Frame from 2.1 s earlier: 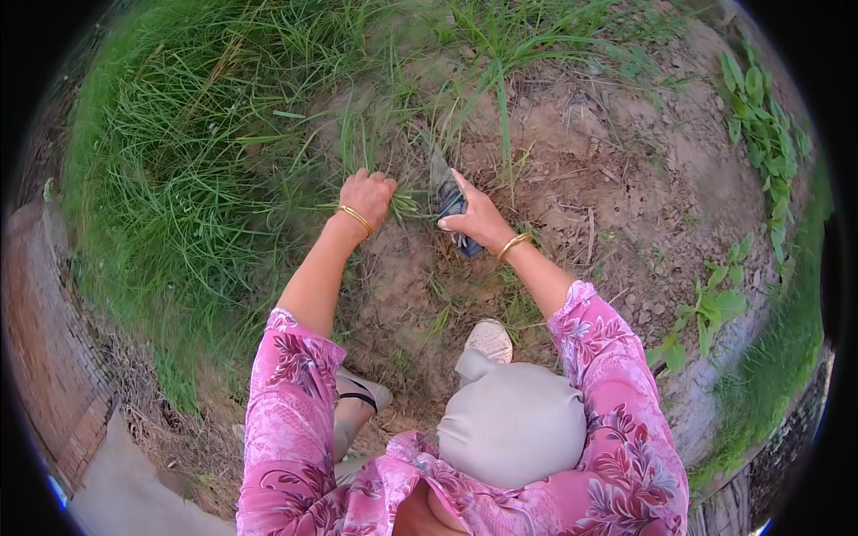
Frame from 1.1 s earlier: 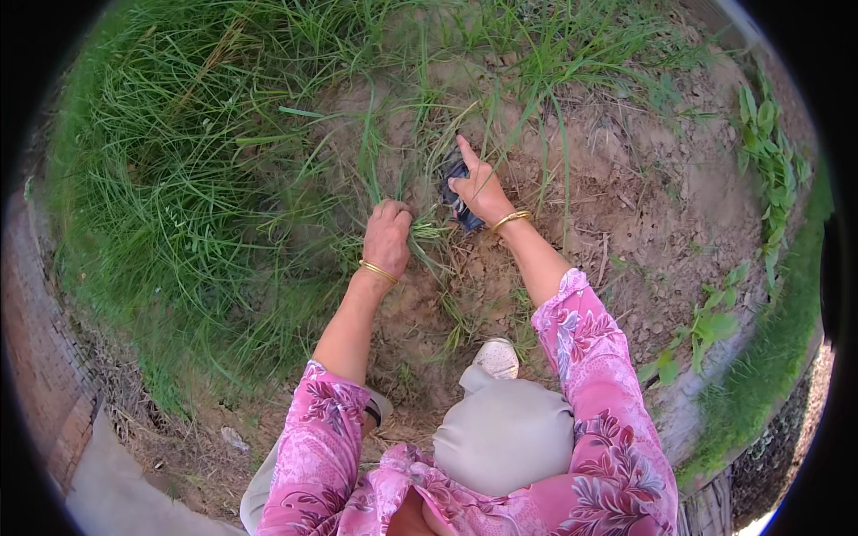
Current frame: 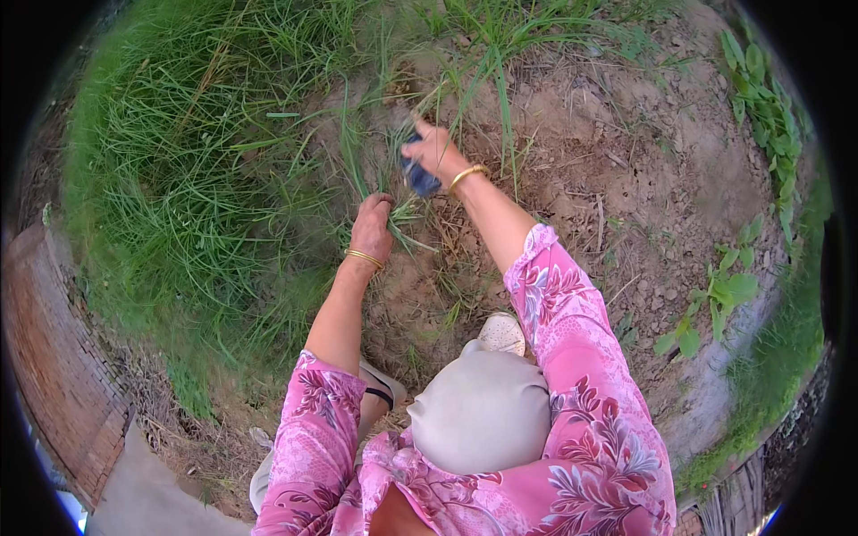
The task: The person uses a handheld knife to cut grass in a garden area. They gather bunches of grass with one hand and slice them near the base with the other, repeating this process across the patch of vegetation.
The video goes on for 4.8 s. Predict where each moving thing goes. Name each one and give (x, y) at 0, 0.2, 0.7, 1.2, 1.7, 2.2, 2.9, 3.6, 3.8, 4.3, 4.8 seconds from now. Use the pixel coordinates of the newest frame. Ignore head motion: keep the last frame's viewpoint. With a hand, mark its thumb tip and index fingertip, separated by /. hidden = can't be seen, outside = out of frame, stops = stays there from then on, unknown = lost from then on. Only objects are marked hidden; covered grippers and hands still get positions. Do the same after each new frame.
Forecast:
knife with dark wrapped handle: (413, 155) (392, 154) (410, 147) (418, 179) (501, 214) (498, 219) (502, 221) (529, 202) (528, 167) (496, 134) (549, 185)
bunch of cut grass: (393, 221) (396, 226) (393, 235) (395, 232) (417, 140) (414, 119) (379, 122) (467, 117) (457, 119) (450, 119) (501, 127)
left hand: (380, 223)/(389, 206) (388, 231)/(396, 219) (386, 234)/(391, 223) (382, 232)/(388, 223) (405, 134)/(412, 120) (406, 118)/(407, 118) (370, 128)/(371, 125) (466, 105)/(470, 93) (445, 113)/(451, 104) (449, 107)/(447, 103) (500, 119)/(509, 111)
right hand: (407, 156)/(408, 126) (400, 167)/(393, 130) (415, 160)/(415, 121) (424, 191)/(414, 149) (508, 250)/(513, 203) (509, 247)/(515, 202) (510, 252)/(516, 207) (524, 233)/(548, 183) (535, 197)/(541, 146) (507, 143)/(500, 109) (552, 200)/(559, 152)

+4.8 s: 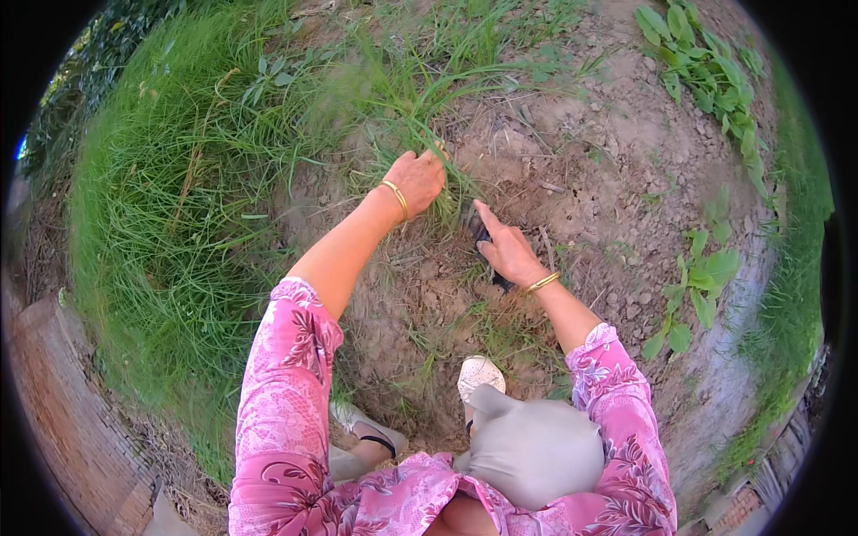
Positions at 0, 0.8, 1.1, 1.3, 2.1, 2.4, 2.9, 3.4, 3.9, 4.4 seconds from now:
knife with dark wrapped handle: (480, 233) (438, 183) (474, 180) (471, 173) (440, 155) (442, 173) (429, 174) (379, 210) (403, 202) (387, 276)
bunch of cut grass: (429, 192) (376, 210) (397, 201) (440, 167) (398, 140) (393, 143) (375, 138) (323, 212) (300, 387) (358, 534)
left hand: (427, 185)/(433, 175) (367, 211)/(369, 210) (392, 197)/(400, 186) (434, 164)/(443, 152) (384, 152)/(387, 144) (380, 150)/(383, 148) (363, 154)/(362, 146) (324, 229)/(326, 213) (297, 410)/(291, 388) outside
right hand: (486, 245)/(483, 200) (442, 199)/(441, 159) (476, 205)/(485, 165) (474, 183)/(483, 145) (440, 161)/(449, 133) (445, 184)/(453, 148) (428, 190)/(431, 154) (390, 217)/(376, 187) (412, 221)/(409, 212) (396, 286)/(385, 268)

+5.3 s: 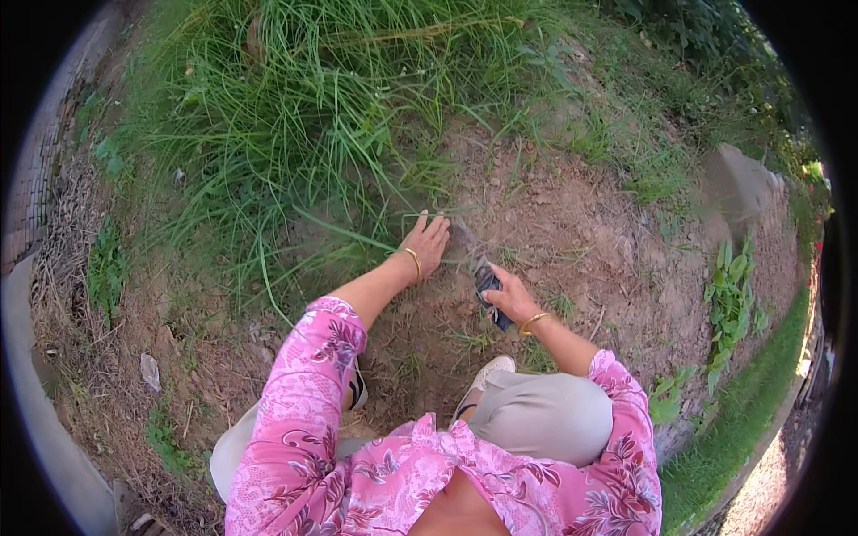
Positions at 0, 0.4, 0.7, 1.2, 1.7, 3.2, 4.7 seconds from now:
knife with dark wrapped handle: (481, 272) (470, 268) (471, 267) (460, 272) (455, 274) (440, 290) (439, 257)
bunch of cut grass: hidden hidden (427, 237) (427, 254) (409, 250) (393, 260) (373, 261)
left hand: (435, 255)/(447, 233) (427, 239)/(424, 228) (424, 236)/(423, 234) (420, 248)/(419, 247) (406, 266)/(402, 248) (386, 259)/(386, 256) (371, 266)/(364, 257)
right hand: (488, 296)/(487, 268) (473, 286)/(473, 247) (475, 285)/(475, 247) (467, 291)/(464, 255) (458, 291)/(453, 253) (450, 313)/(440, 277) (462, 280)/(440, 248)

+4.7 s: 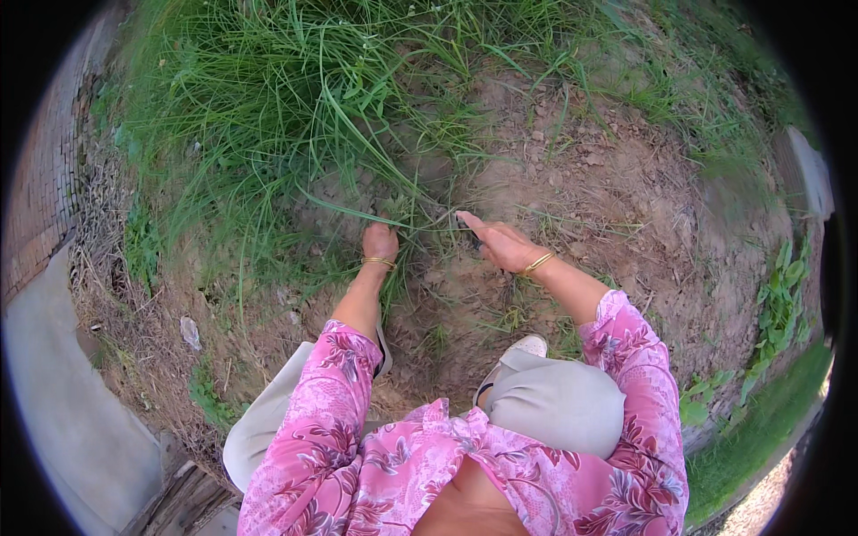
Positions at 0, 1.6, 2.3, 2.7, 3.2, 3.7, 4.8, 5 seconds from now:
knife with dark wrapped handle: (463, 222) (470, 243) (458, 286) (457, 263) (438, 282) (449, 297) (391, 250) (400, 273)
bunch of cut grass: (395, 221) (413, 229) (402, 230) (395, 237) (395, 262) (390, 271) (341, 272) (345, 274)
left hand: (393, 228)/(386, 218) (422, 248)/(400, 241) (408, 243)/(405, 236) (405, 263)/(379, 248) (392, 278)/(387, 270) (394, 289)/(384, 288) (349, 272)/(348, 265) (350, 275)/(348, 269)
right hand: (488, 249)/(464, 212) (490, 263)/(468, 224) (471, 296)/(456, 261) (478, 280)/(458, 244) (448, 293)/(427, 261) (473, 307)/(445, 278) (412, 268)/(403, 252) (406, 281)/(403, 267)

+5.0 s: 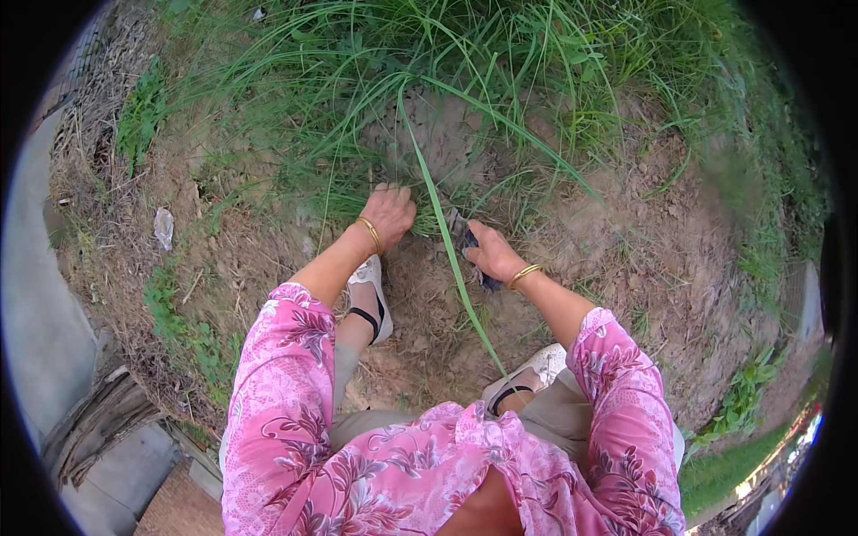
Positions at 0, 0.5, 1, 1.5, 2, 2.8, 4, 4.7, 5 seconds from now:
knife with dark wrapped handle: (464, 236) (472, 231) (465, 238) (449, 251) (433, 202) (414, 233) (417, 198) (390, 208) (404, 225)
bunch of cut grass: (395, 214) (402, 200) (402, 221) (395, 220) (337, 172) (343, 211) (333, 222) (318, 197) (347, 219)
left hand: (402, 217)/(401, 210) (399, 197)/(397, 194) (400, 219)/(399, 216) (391, 228)/(395, 218) (371, 168)/(372, 161) (356, 214)/(355, 211) (357, 227)/(359, 220) (350, 197)/(350, 193) (353, 215)/(354, 212)
right hand: (468, 247)/(468, 231) (466, 229)/(472, 222) (465, 244)/(471, 238) (459, 260)/(463, 255) (442, 222)/(450, 222) (417, 241)/(423, 235) (427, 213)/(435, 214) (402, 221)/(404, 220) (419, 234)/(422, 230)

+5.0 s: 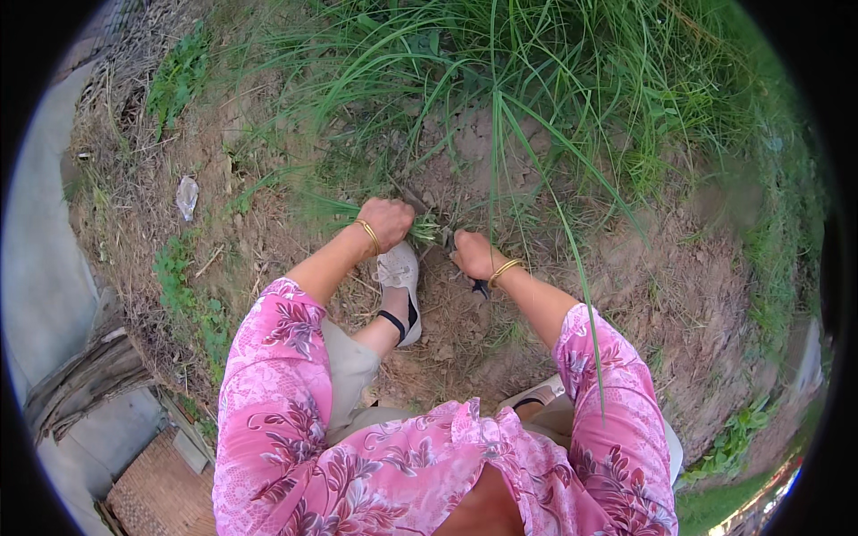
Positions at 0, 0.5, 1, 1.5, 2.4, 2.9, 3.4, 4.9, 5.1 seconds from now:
knife with dark wrapped handle: (445, 234) (435, 184) (439, 201) (434, 186) (440, 202) (425, 200) (431, 200) (450, 205) (487, 219)
bunch of cut grass: (389, 221) (358, 153) (368, 182) (332, 177) (346, 210) (348, 199) (320, 218) (297, 192) (283, 218)
left hand: (396, 219)/(397, 215) (390, 144)/(395, 133) (393, 184)/(396, 172) (364, 178)/(371, 163) (349, 208)/(355, 198) (361, 193)/(361, 186) (339, 218)/(343, 205) (292, 209)/(305, 191) (294, 235)/(293, 195)
right hand: (459, 246)/(462, 242) (435, 189)/(446, 190) (438, 206)/(445, 205) (438, 204)/(450, 200) (447, 213)/(453, 209) (416, 197)/(424, 194) (436, 206)/(441, 200) (459, 220)/(464, 211) (492, 235)/(501, 221)

